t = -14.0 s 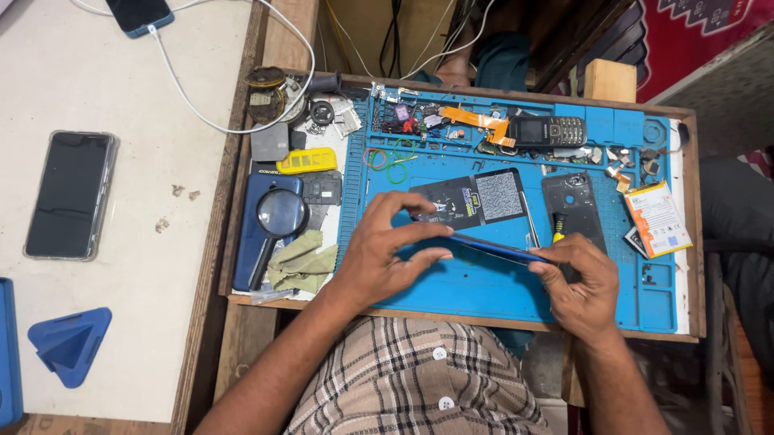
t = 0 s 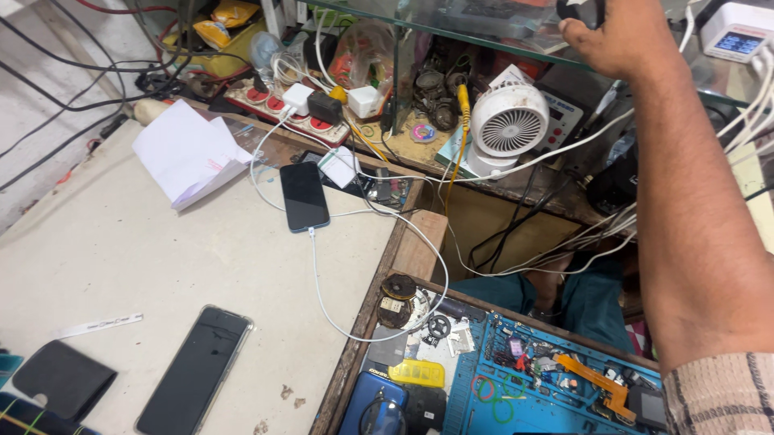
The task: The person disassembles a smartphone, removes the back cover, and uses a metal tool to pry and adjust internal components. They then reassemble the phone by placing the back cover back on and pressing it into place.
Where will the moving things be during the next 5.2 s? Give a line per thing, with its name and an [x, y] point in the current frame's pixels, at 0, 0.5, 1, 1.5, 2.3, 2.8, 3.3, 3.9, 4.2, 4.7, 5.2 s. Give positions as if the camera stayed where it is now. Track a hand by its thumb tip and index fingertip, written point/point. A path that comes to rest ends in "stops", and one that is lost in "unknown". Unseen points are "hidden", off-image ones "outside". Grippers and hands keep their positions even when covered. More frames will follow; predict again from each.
black computer mouse: [582, 11] [580, 7] hidden hidden [612, 19] [612, 19] [612, 19] [612, 19] hidden hidden hidden
right hand: [569, 30]/outside [565, 29]/outside [565, 89]/[594, 32] outside outside outside/[575, 432] outside/[607, 434] outside outside outside outside

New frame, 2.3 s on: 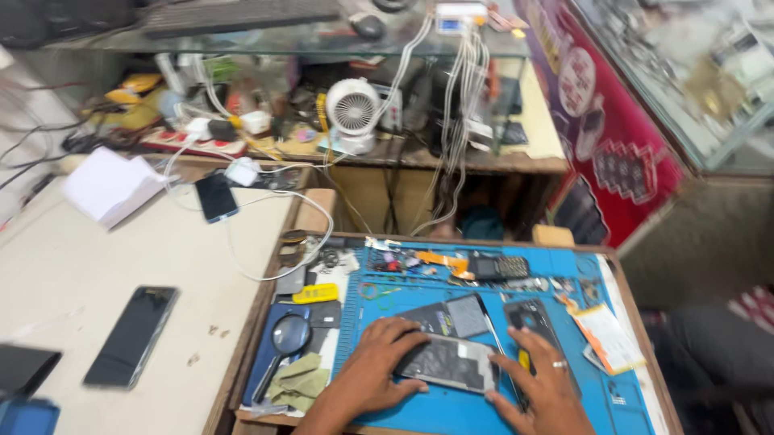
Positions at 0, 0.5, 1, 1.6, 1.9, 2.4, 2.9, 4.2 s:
blue smartphone without back cover: [445, 361] [434, 371] [445, 347] [443, 344] [446, 332] [454, 345] [447, 357] [436, 365]
left hand: [425, 394]/[426, 335] [429, 398]/[444, 331] [442, 357]/[444, 340] [428, 336]/[431, 319] [440, 345]/[438, 331] [446, 352]/[443, 342] [438, 346]/[435, 340] [441, 346]/[446, 331]
right hand: [489, 398]/[492, 357] [458, 396]/[453, 323] [446, 375]/[467, 312] [486, 348]/[479, 338] [484, 349]/[480, 335] [491, 347]/[483, 340] [478, 360]/[478, 352] [478, 358]/[471, 341]

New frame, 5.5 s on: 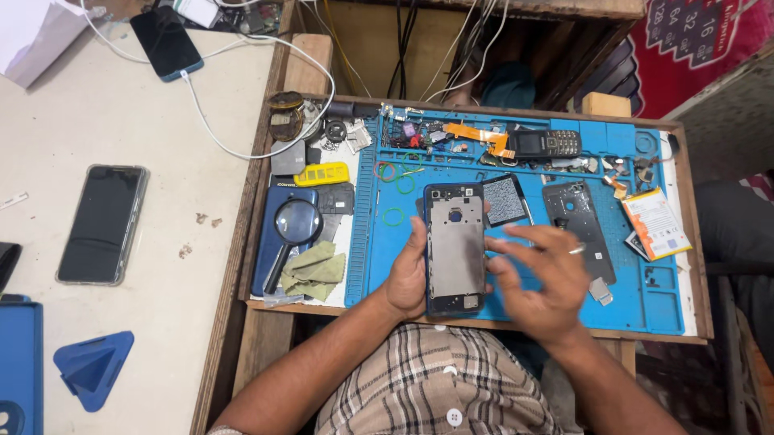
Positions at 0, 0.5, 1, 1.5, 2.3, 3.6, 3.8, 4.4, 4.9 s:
metal tweezers: [528, 211] [525, 227] [528, 222] [606, 221] [537, 238] [527, 255] [527, 256] [525, 256] [538, 255]
left hand: [413, 219]/[480, 214] [443, 247]/[479, 217] [451, 247]/[486, 225] [415, 205]/[483, 222] [418, 207]/[487, 229] [436, 219]/[491, 239] [436, 219]/[492, 234] [435, 220]/[490, 244] [429, 218]/[491, 235]
right hand: [495, 257]/[503, 242] [530, 258]/[550, 252] [535, 253]/[549, 251] [600, 236]/[594, 236] [505, 238]/[528, 214] [494, 247]/[506, 240] [489, 246]/[502, 239] [487, 245]/[500, 239] [498, 245]/[512, 237]

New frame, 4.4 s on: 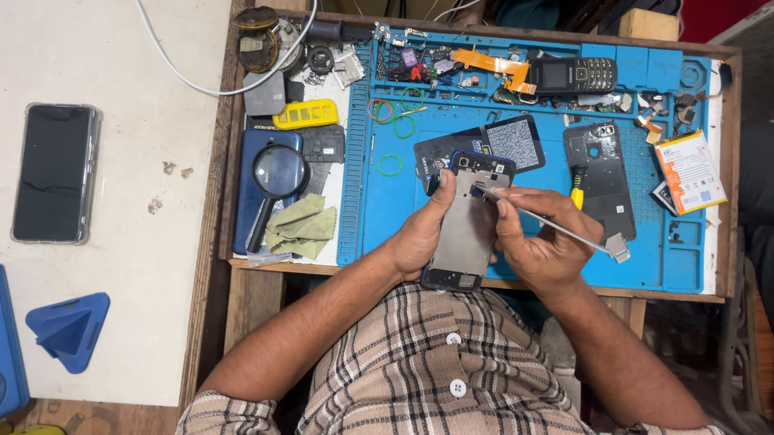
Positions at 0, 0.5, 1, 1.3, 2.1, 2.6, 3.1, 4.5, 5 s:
metal tweezers: [544, 220] [561, 219] [549, 226] [545, 226] [543, 226] [538, 232] [544, 230] [539, 242] [558, 239]
left hand: [441, 173]/[502, 200] [433, 171]/[505, 191] [445, 179]/[502, 199] [477, 210]/[497, 214] [483, 224]/[497, 209] [488, 238]/[500, 196] [490, 239]/[499, 208] [479, 233]/[492, 205] [478, 222]/[496, 203]
right hand: [501, 205]/[516, 199] [514, 207]/[531, 197] [506, 210]/[515, 200] [502, 212]/[513, 201] [498, 214]/[510, 204] [495, 211]/[508, 205] [499, 209]/[512, 205] [492, 218]/[504, 210] [508, 215]/[521, 207]

